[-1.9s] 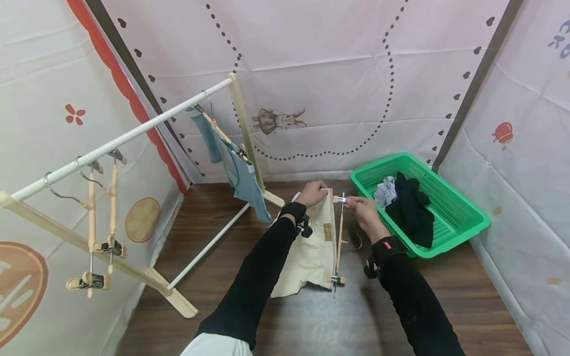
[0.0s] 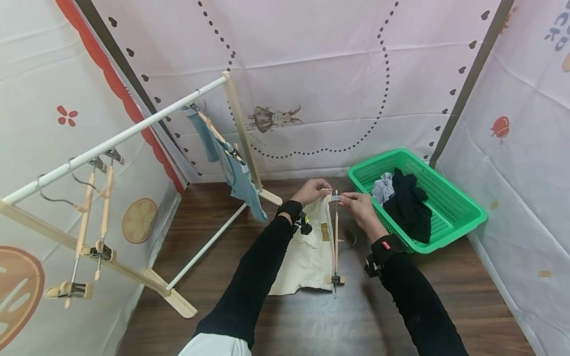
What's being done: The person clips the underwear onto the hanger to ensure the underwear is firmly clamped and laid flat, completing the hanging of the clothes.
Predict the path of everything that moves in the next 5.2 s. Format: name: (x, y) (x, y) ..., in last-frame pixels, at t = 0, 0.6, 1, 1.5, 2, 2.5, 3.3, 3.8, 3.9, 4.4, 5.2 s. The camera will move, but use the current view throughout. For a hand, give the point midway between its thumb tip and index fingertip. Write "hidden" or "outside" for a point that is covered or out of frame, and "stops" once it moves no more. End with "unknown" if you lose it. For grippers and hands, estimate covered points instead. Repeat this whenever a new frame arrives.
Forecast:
cream underwear shorts: (308, 251) (307, 249) (307, 250) (307, 250) (304, 245) (304, 245) (304, 245) (304, 244) (307, 247) (333, 261) (272, 244)
wooden clip hanger: (337, 239) (339, 239) (337, 239) (337, 239) (340, 245) (340, 245) (340, 245) (334, 232) (332, 228) (331, 230) (260, 212)
left hand: (319, 191) (316, 189) (318, 189) (318, 188) (296, 210) (217, 260) (117, 272) (123, 267) stops
right hand: (330, 195) (331, 193) (329, 194) (328, 194) (336, 208) (339, 249) (326, 260) (328, 249) (331, 247) (341, 242) (274, 220)

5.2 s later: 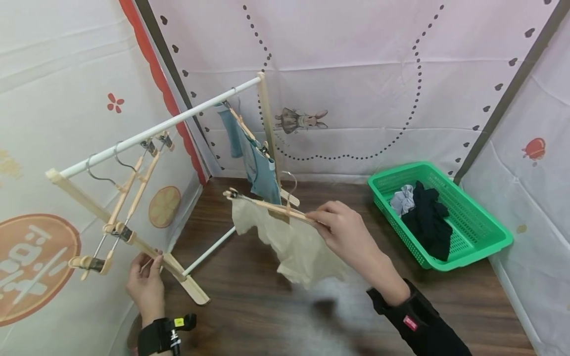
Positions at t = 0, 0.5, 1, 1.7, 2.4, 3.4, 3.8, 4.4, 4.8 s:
cream underwear shorts: (292, 242) (262, 200) (243, 180) (252, 177) (250, 175) (253, 180) stops
wooden clip hanger: (283, 211) (246, 160) (221, 129) (230, 132) (235, 127) (238, 132) stops
left hand: (147, 249) (147, 249) (146, 250) (145, 251) (144, 251) (142, 255) (210, 251) (298, 232) (345, 226)
right hand: (297, 220) (258, 173) (229, 139) (235, 138) (237, 139) (327, 232) (357, 262) (416, 275) (451, 261)

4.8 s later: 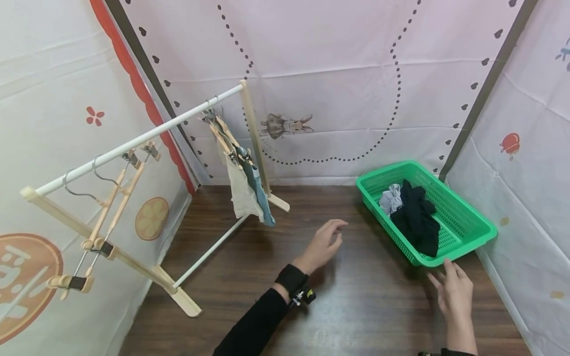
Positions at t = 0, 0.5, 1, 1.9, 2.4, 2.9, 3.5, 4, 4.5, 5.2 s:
black underwear shorts: (416, 218) (416, 218) (416, 218) (419, 222) (417, 223) (425, 214) (352, 211) (310, 254) stops
left hand: (332, 228) (371, 220) (396, 218) (411, 209) (401, 222) (401, 205) (325, 205) (280, 244) (280, 251) (287, 256)
right hand: (437, 258) (424, 254) (423, 252) (421, 254) (421, 255) (419, 254) (419, 255) (420, 255) (389, 273) (321, 274)

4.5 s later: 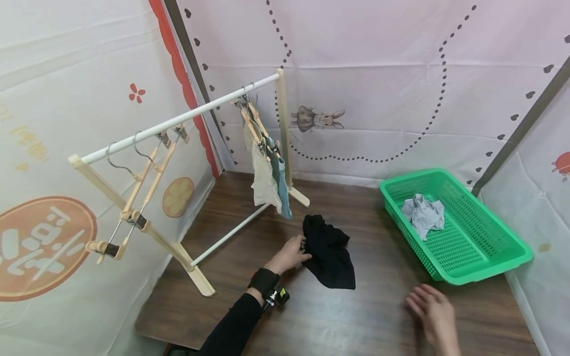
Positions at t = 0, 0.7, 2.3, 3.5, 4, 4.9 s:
left hand: (297, 245) (304, 251) (324, 273) (301, 217) (304, 208) (226, 239)
right hand: (408, 282) (337, 274) (343, 187) (334, 239) stops

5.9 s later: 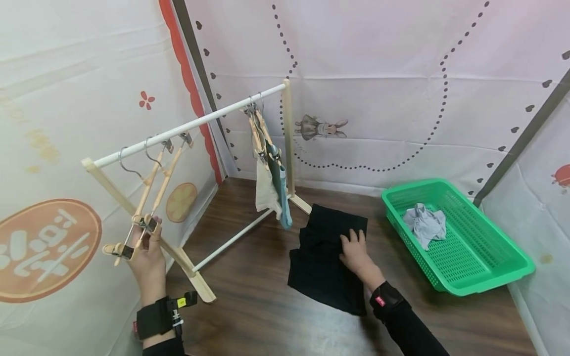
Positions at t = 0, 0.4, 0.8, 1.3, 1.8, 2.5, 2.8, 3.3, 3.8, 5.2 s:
wooden clip hanger: (167, 181) (167, 181) (167, 181) (165, 178) (167, 181) (211, 179) (215, 170) (224, 174) (236, 200) (382, 258)
right hand: (326, 245) (235, 247) (176, 216) (146, 197) (144, 197) (204, 199) (209, 189) (220, 192) (230, 217) (366, 268)

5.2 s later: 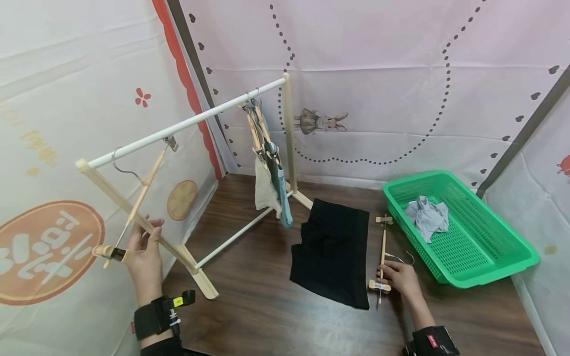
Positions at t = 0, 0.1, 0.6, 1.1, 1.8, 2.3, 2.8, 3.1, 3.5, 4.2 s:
black underwear shorts: (332, 252) (332, 252) (332, 252) (332, 252) (346, 256) (350, 251) (349, 247) stops
left hand: (146, 220) (146, 219) (181, 243) unknown
right hand: (368, 263) (368, 263) (372, 265) (374, 283) (378, 278) (372, 279) (373, 279) (371, 279) (368, 279) (364, 279)

